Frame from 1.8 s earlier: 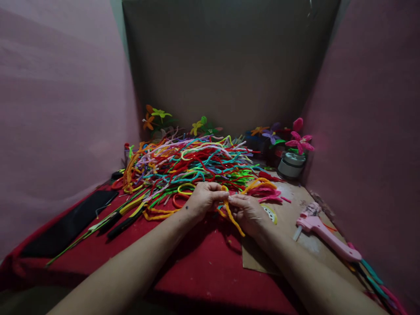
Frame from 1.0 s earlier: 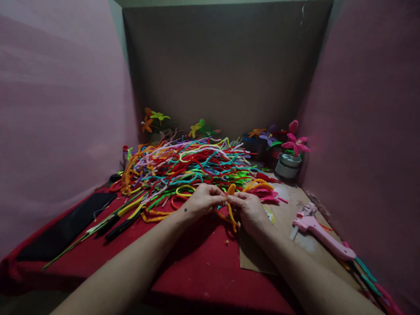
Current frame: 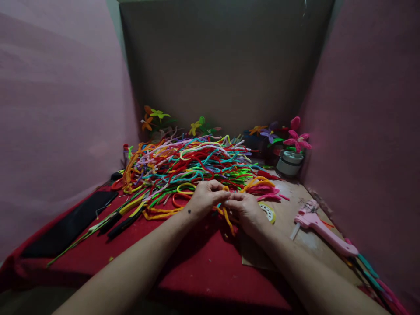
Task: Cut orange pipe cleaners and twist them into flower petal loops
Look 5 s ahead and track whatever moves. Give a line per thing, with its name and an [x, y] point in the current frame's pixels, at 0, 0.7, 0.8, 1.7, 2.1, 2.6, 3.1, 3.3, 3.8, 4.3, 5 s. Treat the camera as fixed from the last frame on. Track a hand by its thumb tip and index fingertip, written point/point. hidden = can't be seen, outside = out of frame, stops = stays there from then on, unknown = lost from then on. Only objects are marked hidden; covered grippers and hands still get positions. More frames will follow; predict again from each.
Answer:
orange pipe cleaner: [226, 208] [229, 201] [227, 198] [229, 195] [229, 194] [234, 190] [229, 190] [231, 190] [229, 193] [230, 192] [222, 203]
left hand: [230, 193]/[226, 196] [230, 193]/[226, 196] [229, 193]/[226, 196] [230, 195]/[229, 200] [231, 198]/[228, 199] [229, 198]/[228, 202] [229, 193]/[228, 197] [230, 196]/[227, 202] [229, 192]/[231, 199] [231, 198]/[228, 204] [233, 198]/[228, 207]
right hand: [224, 204]/[226, 205] [229, 193]/[230, 195] [228, 196]/[229, 194] [230, 194]/[234, 197] [231, 193]/[231, 198] [231, 192]/[239, 199] [232, 190]/[230, 191] [231, 190]/[233, 195] [232, 191]/[230, 194] [230, 194]/[229, 196] [232, 189]/[229, 195]

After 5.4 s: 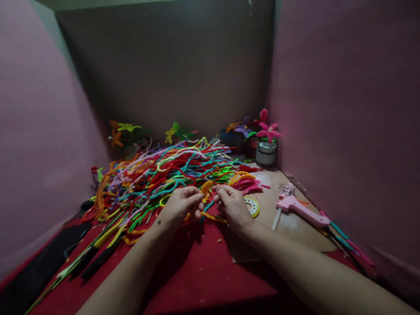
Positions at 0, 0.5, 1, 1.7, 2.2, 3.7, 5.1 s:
orange pipe cleaner: [203, 190] [230, 173] [245, 171] hidden hidden hidden hidden
orange pipe cleaner: hidden hidden hidden [192, 215] [200, 213] [205, 196] [230, 175]
left hand: [208, 196]/[204, 201] [234, 177]/[230, 181] [241, 172]/[237, 174] [196, 190]/[194, 191] [189, 217]/[191, 219] [190, 198]/[191, 201] [205, 204]/[205, 211]
right hand: [218, 185]/[212, 193] [193, 237]/[208, 243] [196, 235]/[200, 237] [225, 181]/[221, 197] [219, 187]/[217, 200] [213, 189]/[211, 192] [218, 185]/[215, 186]

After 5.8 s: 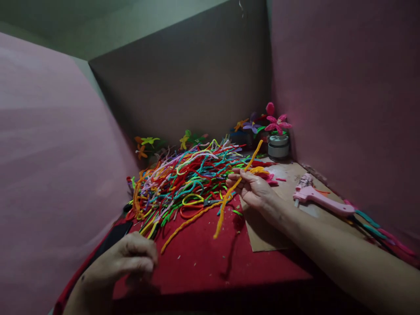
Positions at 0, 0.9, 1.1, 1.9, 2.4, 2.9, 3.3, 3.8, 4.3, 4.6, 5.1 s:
orange pipe cleaner: [235, 185] [220, 193] [217, 191] [213, 187] [214, 187] [215, 186] [214, 185] [215, 186] [208, 178] [205, 184] [205, 184]
left hand: [155, 263]/[157, 271] [195, 177]/[202, 174] [195, 174]/[199, 170] [183, 175]/[179, 191] [198, 180]/[197, 176] [211, 183]/[214, 182] [212, 184]/[214, 182] [214, 186]/[216, 185] [213, 185]/[216, 182] [216, 187]/[222, 188] [214, 187]/[220, 194]
right hand: [240, 172]/[237, 170] [243, 167]/[242, 161] [242, 170]/[239, 167] [245, 162]/[244, 164] [245, 163]/[242, 163] [241, 168]/[238, 166] [228, 181]/[229, 174] [228, 180]/[228, 179] [223, 193]/[219, 190] [220, 202]/[219, 208] [217, 202]/[219, 211]

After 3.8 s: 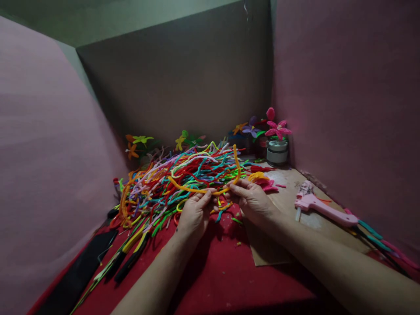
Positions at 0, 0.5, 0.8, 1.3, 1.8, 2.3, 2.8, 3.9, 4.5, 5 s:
orange pipe cleaner: [215, 192] [209, 183] [205, 190] [205, 189] [206, 193] [205, 192] [203, 188] [202, 190] [209, 191] [208, 193]
left hand: [215, 192]/[216, 191] [214, 192]/[216, 188] [217, 194]/[222, 194] [215, 193]/[220, 201] [215, 195]/[217, 202] [213, 196]/[214, 195] [210, 192]/[212, 190] [222, 201]/[221, 204] [224, 205]/[225, 210] [220, 202]/[220, 203]
right hand: [231, 186]/[230, 185] [225, 200]/[220, 197] [221, 210]/[219, 217] [218, 210]/[219, 220] [223, 205]/[218, 212] [217, 211]/[217, 217] [219, 212]/[221, 220] [223, 213]/[221, 215] [220, 220]/[220, 223] [219, 213]/[220, 217]

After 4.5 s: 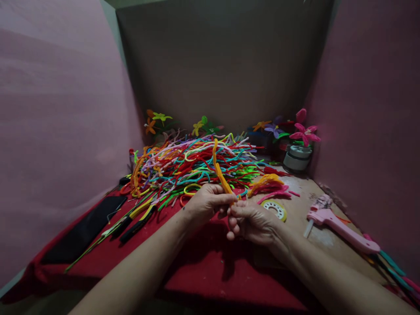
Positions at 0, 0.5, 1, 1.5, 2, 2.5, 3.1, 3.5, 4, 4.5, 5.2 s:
orange pipe cleaner: [222, 180] [221, 182] [222, 184] [223, 184] [226, 186] [241, 176] [243, 177] [243, 178] [235, 177] [225, 184] [224, 184]
left hand: [236, 198]/[235, 203] [232, 194]/[230, 195] [230, 190]/[229, 195] [233, 193]/[233, 194] [234, 193]/[234, 194] [237, 201]/[234, 208] [236, 201]/[235, 207] [241, 208]/[235, 213] [241, 207]/[238, 207] [233, 194]/[232, 194] [233, 194]/[231, 195]
right hand: [230, 210]/[228, 214] [229, 204]/[228, 209] [228, 205]/[230, 210] [229, 207]/[231, 211] [229, 207]/[231, 214] [237, 192]/[232, 193] [238, 191]/[239, 193] [239, 191]/[240, 195] [238, 192]/[238, 196] [232, 201]/[235, 208] [233, 202]/[233, 204]

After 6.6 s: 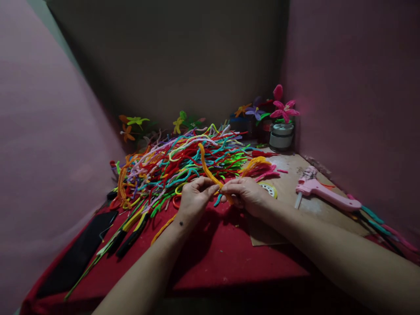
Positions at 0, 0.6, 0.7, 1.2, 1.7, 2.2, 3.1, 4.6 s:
orange pipe cleaner: [213, 178] [214, 179] [214, 179] [219, 179] [223, 180] [215, 180] [213, 190] [221, 184]
left hand: [221, 186]/[218, 188] [222, 187]/[219, 190] [221, 187]/[219, 189] [217, 188]/[221, 187] [219, 192]/[220, 195] [217, 200]/[216, 206] [219, 194]/[220, 187] [212, 190]/[216, 193]
right hand: [223, 190]/[224, 196] [222, 191]/[224, 195] [223, 191]/[224, 195] [223, 193]/[226, 197] [225, 199]/[227, 202] [223, 201]/[229, 210] [222, 194]/[224, 197] [224, 194]/[225, 201]

